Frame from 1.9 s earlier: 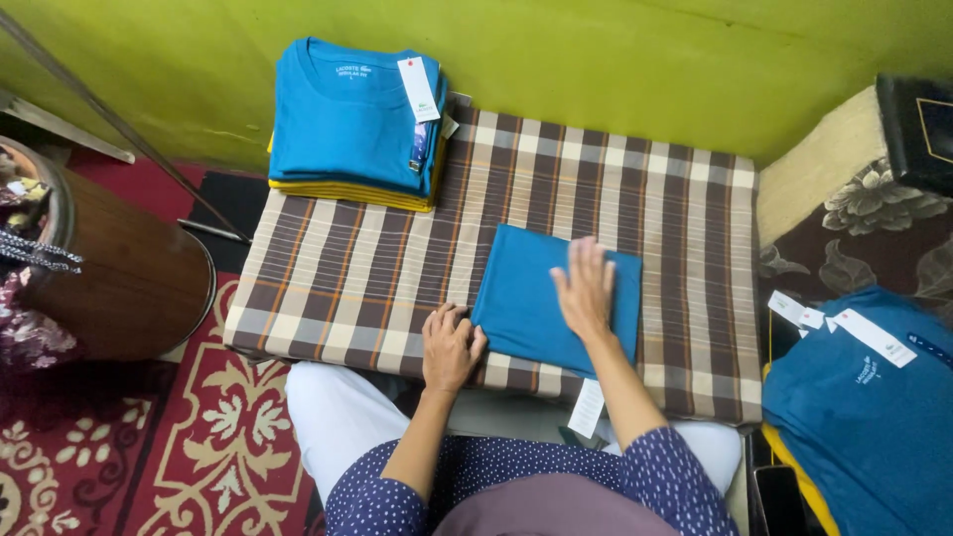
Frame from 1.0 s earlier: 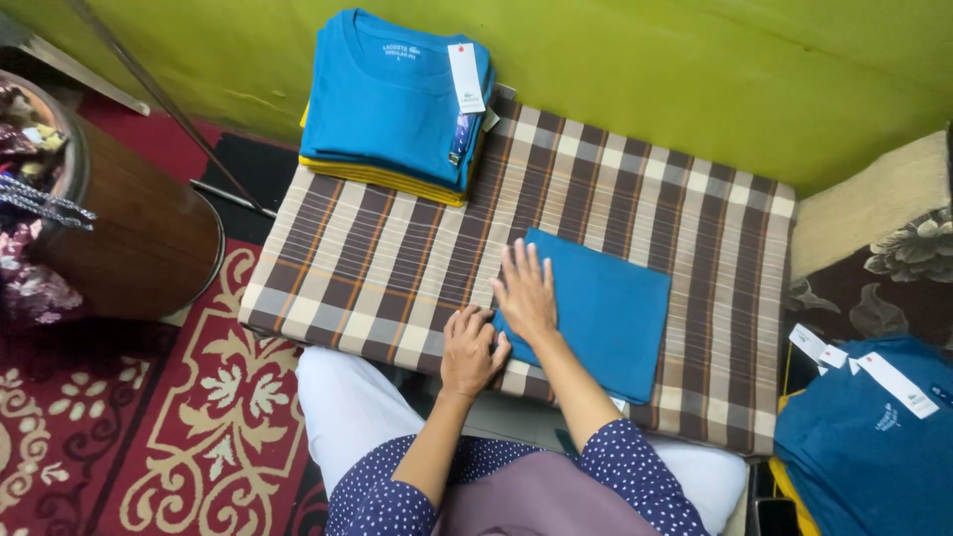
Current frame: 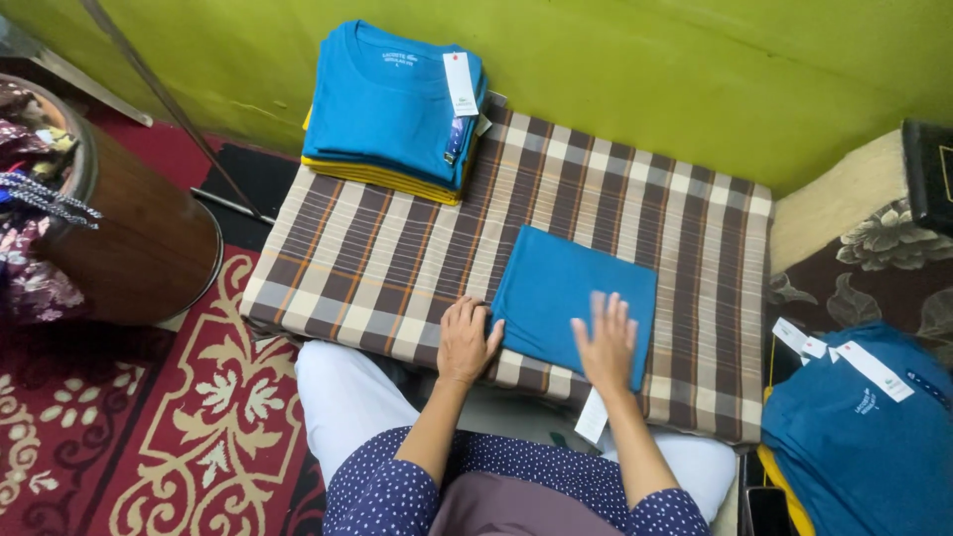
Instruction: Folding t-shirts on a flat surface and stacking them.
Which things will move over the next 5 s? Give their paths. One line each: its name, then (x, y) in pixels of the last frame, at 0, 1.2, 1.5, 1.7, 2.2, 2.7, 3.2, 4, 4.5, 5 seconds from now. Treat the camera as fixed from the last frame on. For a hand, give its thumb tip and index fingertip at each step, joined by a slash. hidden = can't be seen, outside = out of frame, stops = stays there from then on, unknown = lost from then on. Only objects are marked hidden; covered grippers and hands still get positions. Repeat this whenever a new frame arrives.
teal t-shirt with tag: (573, 305) (573, 305) (574, 304) (576, 299) (589, 328) (582, 319) stops
left hand: (504, 322)/(488, 314) (488, 343)/(509, 311) (505, 354)/(510, 308) (496, 327)/(508, 304) (528, 254)/(511, 257) (547, 355)/(536, 315) (524, 342)/(519, 308) (507, 327)/(505, 306) (518, 331)/(499, 301) (518, 329)/(511, 305)
right hand: (573, 322)/(597, 294) (612, 389)/(617, 356) (614, 368)/(616, 346) (625, 349)/(633, 333) (695, 307)/(701, 293) (581, 352)/(599, 323) (540, 303)/(554, 272) (504, 282)/(507, 250) (495, 328)/(494, 289) (561, 329)/(579, 296)

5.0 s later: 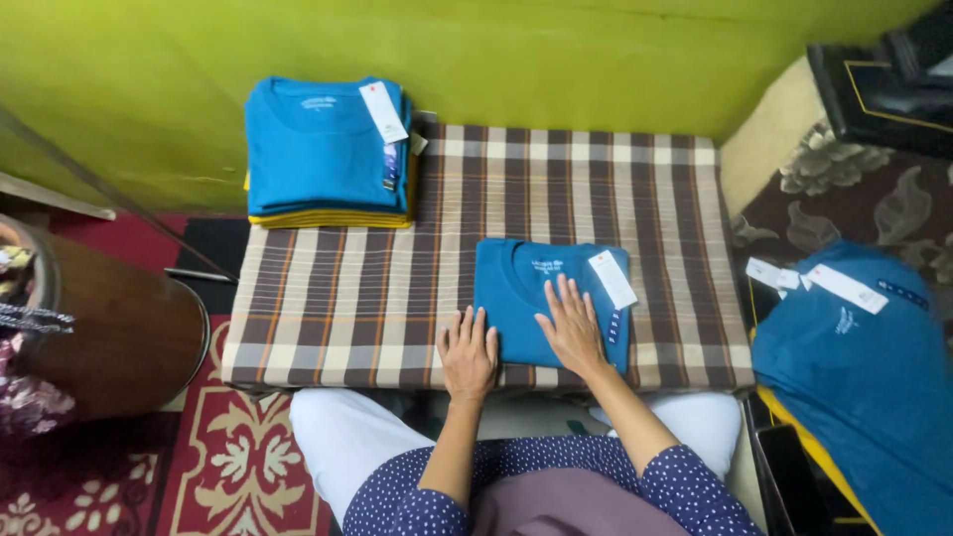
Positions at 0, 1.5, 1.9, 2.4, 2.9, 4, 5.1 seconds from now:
teal t-shirt with tag: (551, 305) (551, 305) (553, 306) (561, 308) (453, 211) (325, 129) (325, 129)
left hand: (495, 329)/(483, 308) (491, 331)/(482, 312) (490, 326)/(472, 302) (495, 282)/(479, 292) (370, 183)/(359, 182) (310, 113)/(299, 93) (313, 113)/(295, 98)
right hand: (537, 319)/(546, 283) (564, 288)/(580, 261) (600, 311)/(627, 293) (601, 296)/(621, 292) (503, 194)/(519, 173) (314, 108)/(317, 67) (326, 125)/(325, 98)

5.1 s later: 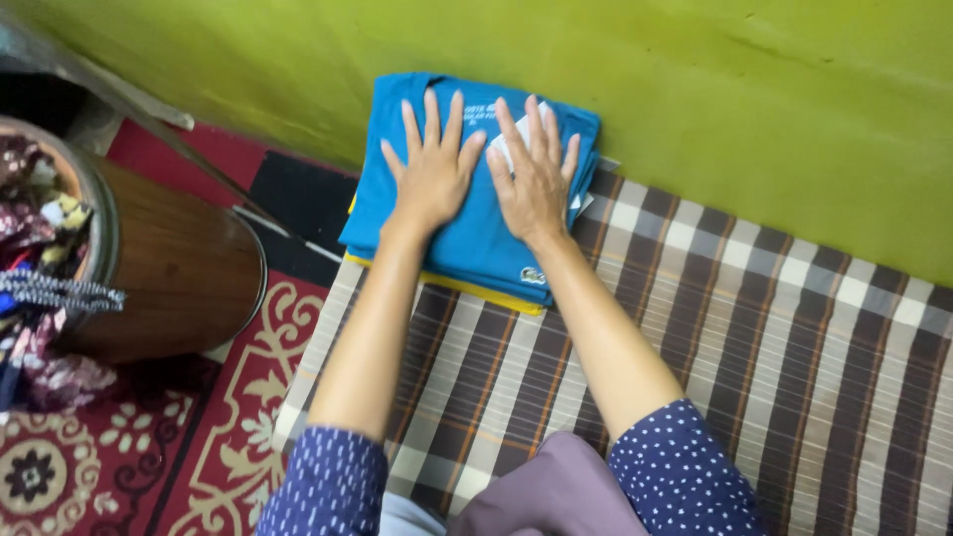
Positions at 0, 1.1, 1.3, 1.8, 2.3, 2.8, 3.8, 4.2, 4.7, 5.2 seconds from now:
teal t-shirt with tag: outside outside outside outside outside (743, 465) (649, 465) (636, 454) (636, 430) (745, 446)
left hand: (481, 134)/(459, 94) (587, 404)/(577, 353) (584, 461)/(575, 409) (586, 470)/(577, 420) (576, 466)/(568, 418) (556, 470)/(532, 426) (374, 419)/(328, 417) (614, 467)/(614, 424) (420, 383)/(380, 372) (415, 362)/(380, 386)
right hand: (492, 150)/(500, 106) (737, 517)/(746, 483) outside outside (649, 465)/(652, 462) (729, 453)/(764, 431) outside/(760, 517) (652, 468)/(675, 443) (829, 492)/(878, 511) outside

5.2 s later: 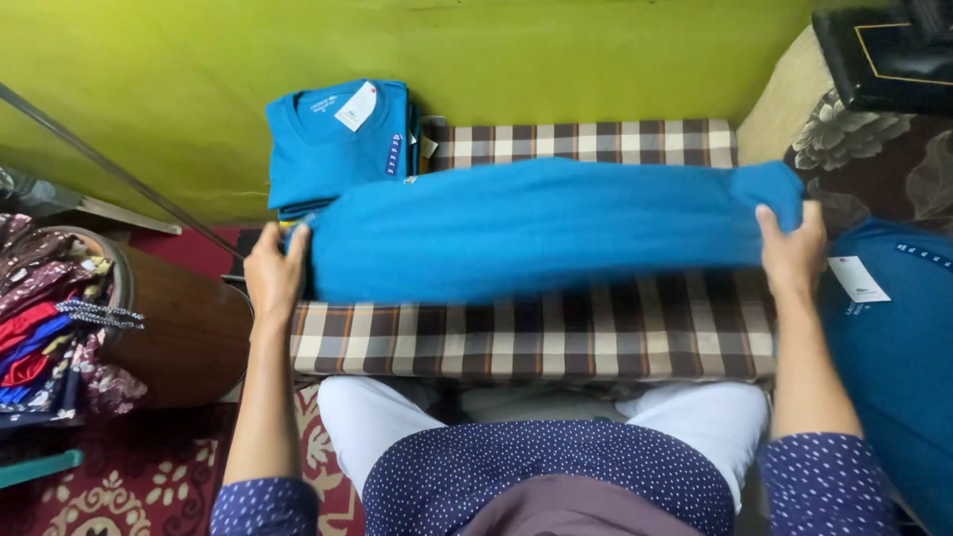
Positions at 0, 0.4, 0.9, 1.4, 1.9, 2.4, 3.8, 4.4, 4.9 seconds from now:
teal t-shirt with tag: (536, 231) (532, 304) (532, 304) (534, 309) (533, 207) (541, 282) (537, 313) (544, 260) (573, 199)
left hand: (303, 225)/(289, 251) (467, 290)/(453, 269) (435, 276)/(409, 257) (436, 257)/(428, 255) (387, 225)/(400, 213) (508, 292)/(483, 264) (450, 311)/(450, 314) (391, 133)/(384, 148) (487, 263)/(475, 211)
right hand: (764, 207)/(786, 214) (648, 275)/(663, 259) (645, 280)/(657, 255) (662, 267)/(668, 259) (725, 250)/(715, 248) (523, 303)/(517, 278) (670, 295)/(672, 295) (705, 178)/(701, 182) (683, 206)/(702, 185)

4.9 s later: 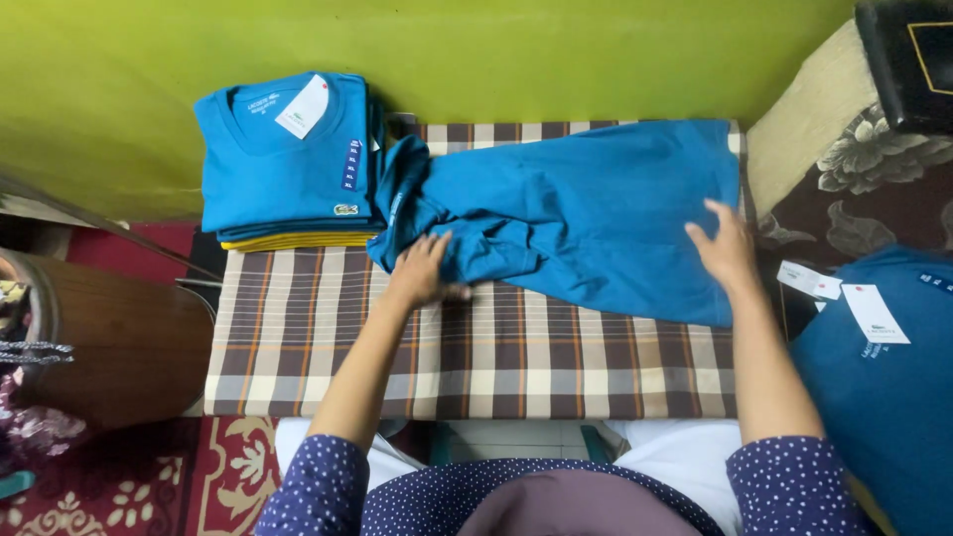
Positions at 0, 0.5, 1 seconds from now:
teal t-shirt with tag: (563, 220) (557, 224) (548, 274)
left hand: (466, 296)/(450, 234) (411, 303)/(410, 278) (371, 405)/(376, 371)
right hand: (685, 227)/(706, 202) (682, 271)/(674, 236) (737, 396)/(732, 386)

